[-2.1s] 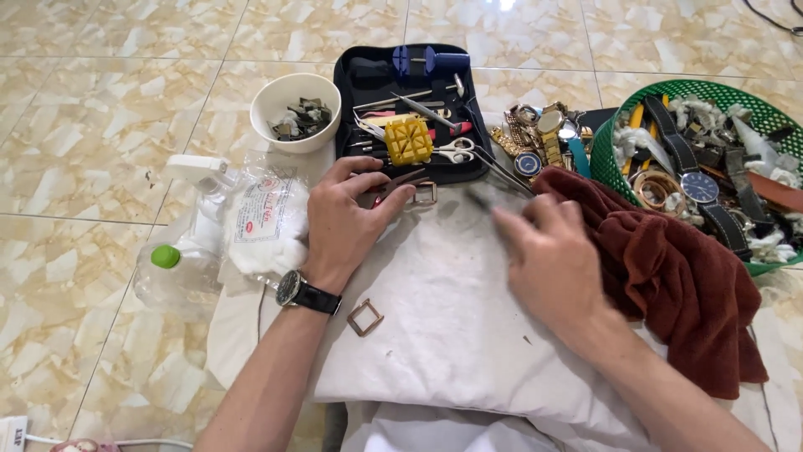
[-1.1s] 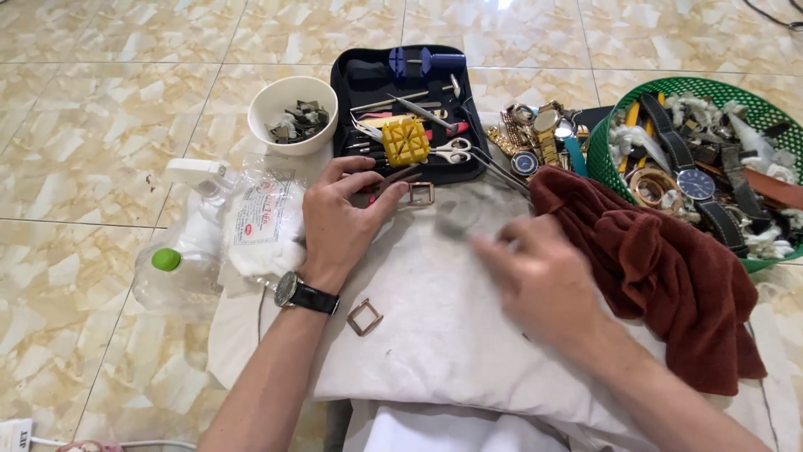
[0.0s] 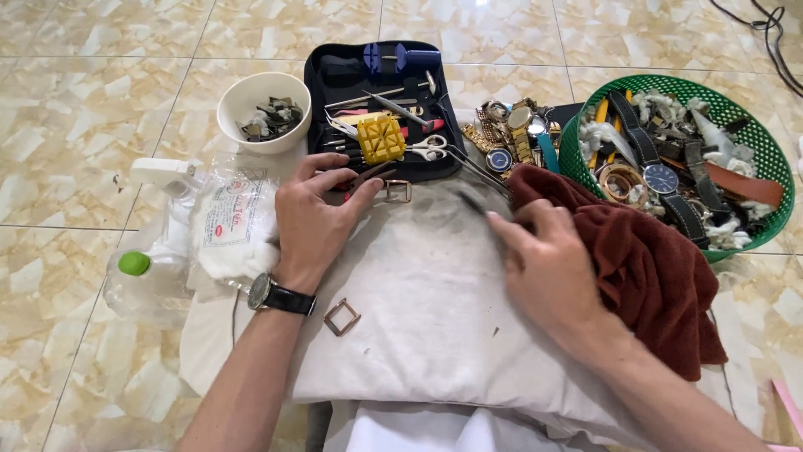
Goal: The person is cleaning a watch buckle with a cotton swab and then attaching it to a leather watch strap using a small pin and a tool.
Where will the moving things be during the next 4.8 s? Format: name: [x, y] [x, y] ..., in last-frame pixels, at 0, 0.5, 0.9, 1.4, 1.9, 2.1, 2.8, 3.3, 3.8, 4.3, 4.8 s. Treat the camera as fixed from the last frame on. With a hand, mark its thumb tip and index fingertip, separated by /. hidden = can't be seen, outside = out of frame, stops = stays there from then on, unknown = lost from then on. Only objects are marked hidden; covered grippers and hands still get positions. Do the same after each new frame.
blue toothbrush with dark bristles: [478, 208] [483, 208] [478, 173] [527, 229] stops
red-handled pliers: [365, 180] [365, 181] [367, 181] [367, 180] [368, 181] [370, 183] [381, 202] [387, 218] [390, 214] [390, 177] [385, 202]
square metal watch buckle frame: [398, 191] [397, 193] [399, 191] [399, 192] [401, 192] [414, 197] [432, 233] [433, 226] [438, 222] stops
left hand: [379, 179]/[360, 174] [379, 183]/[360, 176] [381, 185]/[361, 176] [381, 184]/[362, 177] [381, 184]/[365, 177] [381, 183]/[364, 177] [398, 203]/[387, 191] [412, 229]/[393, 212] [412, 223]/[396, 204] [394, 188]/[391, 169] [410, 218]/[392, 191]
right hand: [507, 243]/[489, 222] [516, 243]/[494, 220] [472, 210]/[464, 191] [406, 207]/[409, 170] [402, 207]/[406, 180] [415, 214]/[423, 187] [447, 233]/[437, 190] [448, 243]/[434, 185] [451, 235]/[442, 183] [448, 231]/[439, 186] [465, 225]/[443, 178]

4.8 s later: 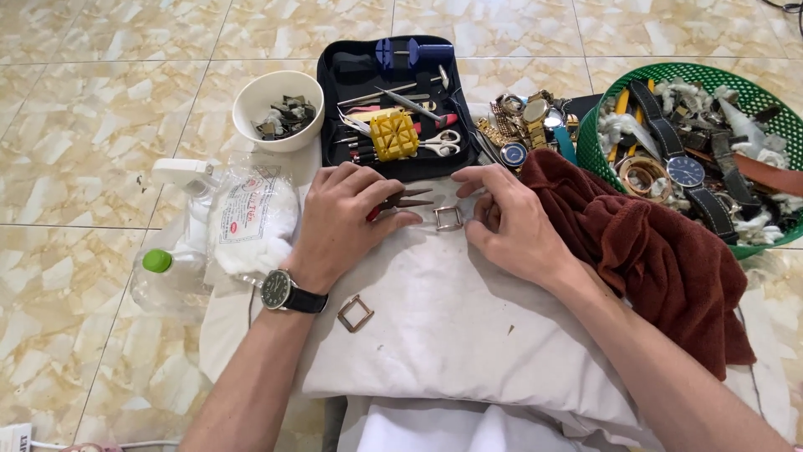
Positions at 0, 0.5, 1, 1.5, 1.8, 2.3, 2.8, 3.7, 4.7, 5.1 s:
red-handled pliers: [395, 201] [403, 209] [405, 209] stops
dark red towel: [646, 255] [646, 255] [646, 255] [646, 255] [646, 255] [646, 255] [646, 255] [669, 260] [689, 265] [687, 266]
metal tweezers: [489, 151] [489, 151] [489, 151] [489, 151] [489, 151] [489, 151] [489, 151] [489, 151] [530, 151] [532, 151]
right hand: [476, 223]/[454, 176] [469, 220]/[455, 181] [465, 218]/[455, 182] [464, 221]/[453, 183] [467, 229]/[454, 180] [465, 231]/[453, 182] [478, 219]/[464, 173] [516, 188]/[515, 166] [552, 177]/[537, 167] [531, 191]/[517, 188]

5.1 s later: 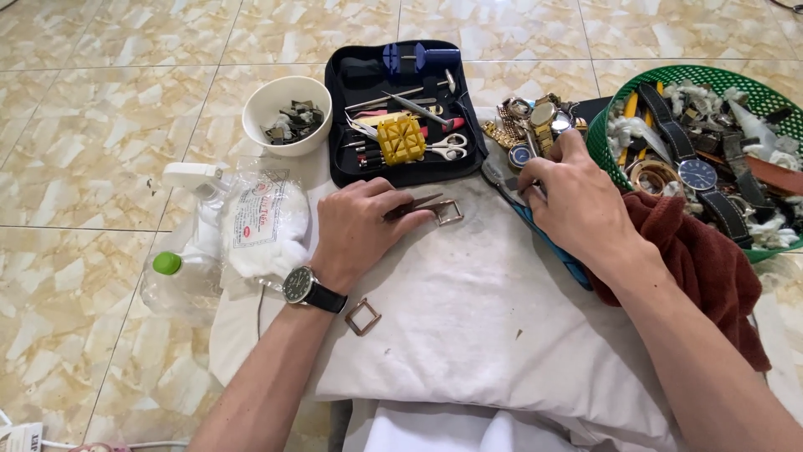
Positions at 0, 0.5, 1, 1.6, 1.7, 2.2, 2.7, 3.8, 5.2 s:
square metal watch buckle frame: [448, 212] [444, 213] [441, 215] [439, 212] [439, 211] [446, 203] [440, 192] stops
dark red towel: [693, 269] [655, 255] stops
left hand: [433, 213]/[411, 201] [429, 214]/[419, 192] [424, 213]/[419, 194] [423, 214]/[411, 198] [423, 211]/[413, 197] [428, 205]/[417, 197] [427, 197]/[412, 190] [430, 205]/[409, 197] [429, 207]/[410, 197]
right hand: [534, 193]/[520, 190] [462, 198]/[454, 191] [474, 195]/[463, 191] [472, 194]/[460, 190] [471, 194]/[459, 190] [465, 197]/[457, 188] [457, 196]/[448, 192] [457, 195]/[445, 185] [465, 193]/[452, 183]

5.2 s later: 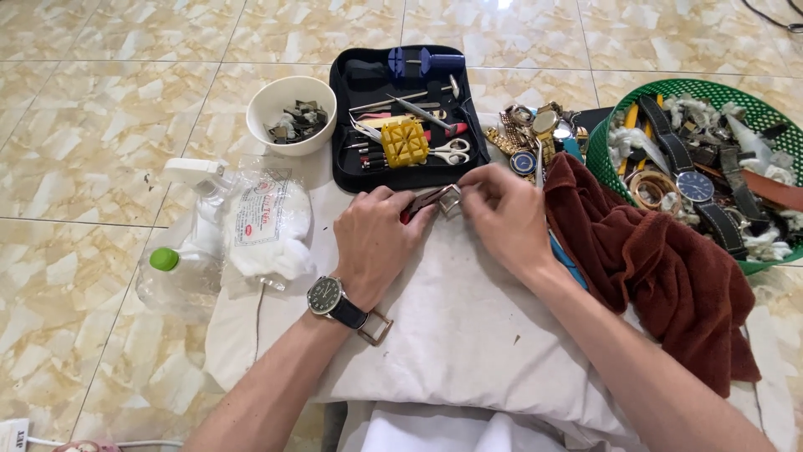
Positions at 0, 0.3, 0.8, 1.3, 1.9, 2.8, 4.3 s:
right hand: [470, 197]/[458, 187] [457, 210]/[445, 198] [466, 202]/[452, 189] [466, 202]/[451, 192] [471, 202]/[455, 190] [471, 196]/[458, 180] [485, 188]/[469, 176]

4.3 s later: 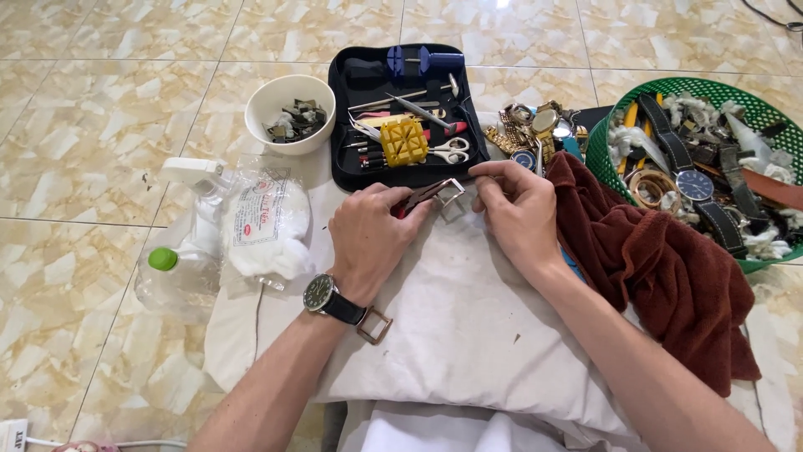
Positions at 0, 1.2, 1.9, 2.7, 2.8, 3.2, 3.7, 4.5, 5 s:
square metal watch buckle frame: [449, 191] [461, 201] [464, 199] [461, 191] [462, 189] [459, 186] [453, 181] [463, 180] [462, 183]
right hand: [484, 186]/[467, 175] [475, 217]/[480, 163] [475, 209]/[485, 163] [474, 198]/[488, 167] [474, 196]/[486, 169] [473, 193]/[479, 173] [478, 195]/[473, 187] [478, 189]/[477, 179] [478, 188]/[476, 179]

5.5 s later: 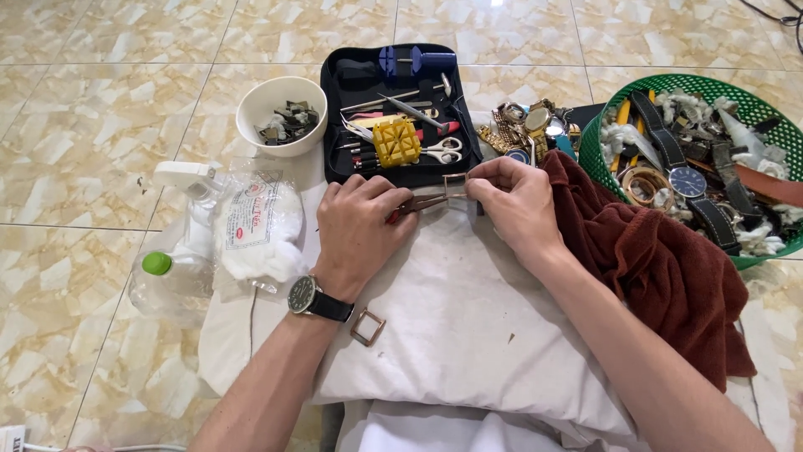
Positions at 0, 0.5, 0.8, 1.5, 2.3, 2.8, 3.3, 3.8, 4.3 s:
red-handled pliers: [413, 205] [414, 204] [412, 205] [413, 206] [409, 204] [410, 204] [404, 201] [405, 218] [408, 224]
square metal watch buckle frame: [455, 187] [458, 185] [456, 185] [456, 186] [448, 181] [448, 182] [440, 179] [448, 208] [450, 215]
left hand: [417, 202]/[412, 196] [419, 202]/[413, 196] [419, 204]/[413, 194] [422, 205]/[413, 196] [409, 202]/[405, 194] [412, 203]/[406, 195] [405, 197]/[400, 192] [399, 216]/[403, 215] [399, 220]/[403, 219]
right hand: [470, 189]/[467, 181] [473, 190]/[469, 181] [473, 188]/[469, 181] [471, 189]/[467, 180] [469, 217]/[469, 194] [483, 207]/[475, 188] [486, 188]/[473, 180] [468, 207]/[458, 202] [461, 212]/[454, 209]

